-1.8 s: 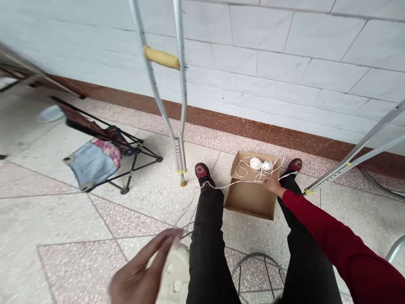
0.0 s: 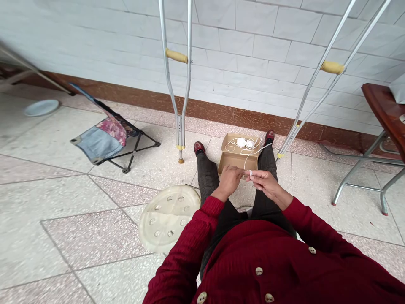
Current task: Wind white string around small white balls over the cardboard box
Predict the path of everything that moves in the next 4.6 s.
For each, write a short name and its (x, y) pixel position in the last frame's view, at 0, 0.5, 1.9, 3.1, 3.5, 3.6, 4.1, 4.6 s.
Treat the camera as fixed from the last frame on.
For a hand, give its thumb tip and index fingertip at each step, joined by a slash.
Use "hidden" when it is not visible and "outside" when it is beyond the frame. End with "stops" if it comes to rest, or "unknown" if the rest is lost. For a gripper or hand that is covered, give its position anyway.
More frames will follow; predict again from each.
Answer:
right hand: (251, 178)/(245, 173) (247, 181)/(243, 182) (250, 181)/(243, 165) (250, 177)/(248, 182) (250, 177)/(247, 181) (250, 175)/(249, 178) (253, 169)/(247, 174) (251, 178)/(251, 178)

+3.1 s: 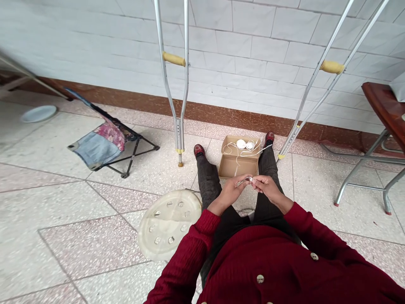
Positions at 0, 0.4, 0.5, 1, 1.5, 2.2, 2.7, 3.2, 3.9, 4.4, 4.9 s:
white string wound into a small ball: (250, 180) (249, 182) (249, 182) (251, 180) (252, 182) (252, 175) (251, 180) (252, 196) (252, 199) (251, 195) (249, 177)
left hand: (249, 182)/(253, 178) (249, 180)/(250, 181) (249, 179)/(250, 183) (248, 178)/(250, 179) (249, 180)/(251, 182) (248, 183)/(247, 191) (250, 180)/(249, 184) (250, 184)/(248, 190) (249, 185)/(249, 189) (248, 187)/(248, 192) (250, 191)/(250, 198)
right hand: (252, 180)/(249, 186) (252, 180)/(249, 184) (252, 179)/(251, 182) (254, 171)/(249, 178) (253, 181)/(253, 181) (254, 174)/(255, 173) (249, 180)/(254, 181) (253, 196)/(254, 196) (253, 199)/(256, 199) (253, 196)/(254, 197) (252, 178)/(254, 180)

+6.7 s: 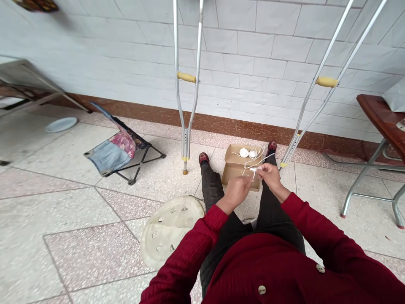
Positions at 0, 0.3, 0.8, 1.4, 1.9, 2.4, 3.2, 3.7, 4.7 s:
white string wound into a small ball: (254, 171) (247, 175) (249, 177) (250, 186) (248, 185) (245, 180) (247, 173) (255, 179) (315, 152)
left hand: (252, 180)/(251, 184) (246, 181)/(248, 186) (249, 187)/(251, 194) (249, 178)/(250, 181) (248, 187)/(249, 193) (246, 192)/(247, 194) (247, 188)/(248, 192) (248, 193)/(247, 199) (186, 158)/(191, 161)
right hand: (255, 171)/(258, 173) (249, 176)/(247, 169) (249, 178)/(250, 177) (251, 187)/(253, 186) (248, 186)/(248, 185) (247, 178)/(247, 179) (248, 172)/(250, 173) (255, 179)/(255, 176) (313, 152)/(311, 151)

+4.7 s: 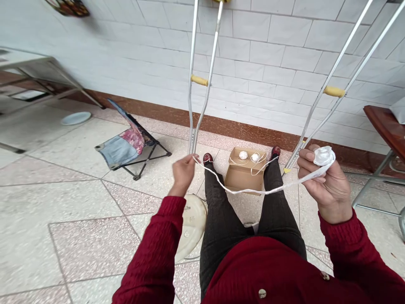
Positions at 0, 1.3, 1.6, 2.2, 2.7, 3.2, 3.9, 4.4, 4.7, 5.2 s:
white string wound into a small ball: (323, 157) (253, 189) (250, 203) (249, 195) (254, 195) (246, 208) (247, 183) (245, 199) (249, 190) (245, 208)
left hand: (195, 157)/(200, 160) (250, 194)/(251, 203) (250, 186)/(248, 191) (247, 203)/(246, 213) (252, 194)/(251, 197) (246, 201)/(246, 208) (244, 194)/(246, 200) (246, 187)/(243, 191) (247, 192)/(246, 195) (245, 205)/(244, 212)
right hand: (323, 154)/(321, 154) (254, 188)/(252, 186) (251, 203)/(252, 203) (252, 197)/(250, 194) (255, 195)/(255, 196) (250, 206)/(251, 205) (248, 184)/(248, 181) (247, 200)/(249, 200) (247, 192)/(249, 192) (249, 205)/(246, 202)

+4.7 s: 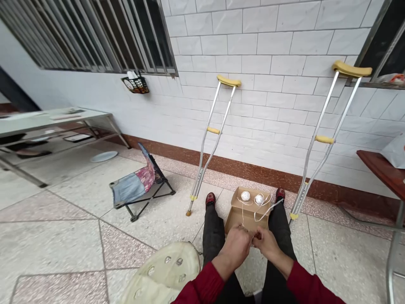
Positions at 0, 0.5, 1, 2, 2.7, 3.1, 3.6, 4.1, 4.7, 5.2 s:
white string wound into a small ball: (255, 237) (251, 262) (261, 237) (261, 279) (255, 274) (258, 239) (255, 271) (268, 245) (266, 211) (265, 216)
left hand: (252, 240)/(252, 244) (251, 259)/(249, 268) (257, 236)/(256, 241) (254, 237)/(252, 244) (253, 259)/(251, 271) (255, 253)/(257, 262) (252, 247)/(252, 254) (253, 255)/(256, 251) (271, 221)/(275, 213) (266, 240)/(270, 255)
right hand: (253, 241)/(255, 241) (254, 258)/(251, 254) (260, 236)/(262, 234) (260, 267)/(261, 263) (256, 273)/(255, 269) (258, 238)/(261, 238) (256, 268)/(257, 261) (267, 240)/(267, 235) (267, 210)/(270, 209) (265, 215)/(268, 214)

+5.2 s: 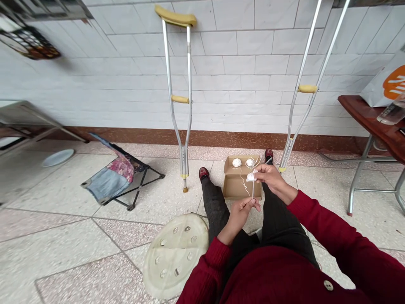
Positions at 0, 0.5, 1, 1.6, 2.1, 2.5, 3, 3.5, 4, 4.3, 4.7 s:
white string wound into a small ball: (251, 177) (257, 181) (257, 210) (259, 222) (253, 185) (260, 198) (256, 224) (251, 198) (255, 192) (258, 219) (251, 185)
left hand: (255, 197)/(260, 207) (254, 196)/(253, 202) (252, 197)/(251, 202) (249, 197)/(249, 201) (254, 205)/(256, 213) (255, 199)/(254, 203) (249, 194)/(250, 198) (249, 200)/(250, 206) (249, 197)/(252, 201) (249, 194)/(250, 196) (252, 198)/(253, 207)
right hand: (250, 177)/(254, 175) (255, 182)/(259, 182) (256, 209)/(259, 207) (260, 221)/(260, 217) (255, 189)/(258, 187) (260, 199)/(262, 198) (257, 216)/(259, 213) (251, 198)/(249, 194) (256, 193)/(254, 190) (258, 216)/(257, 213) (253, 185)/(253, 183)

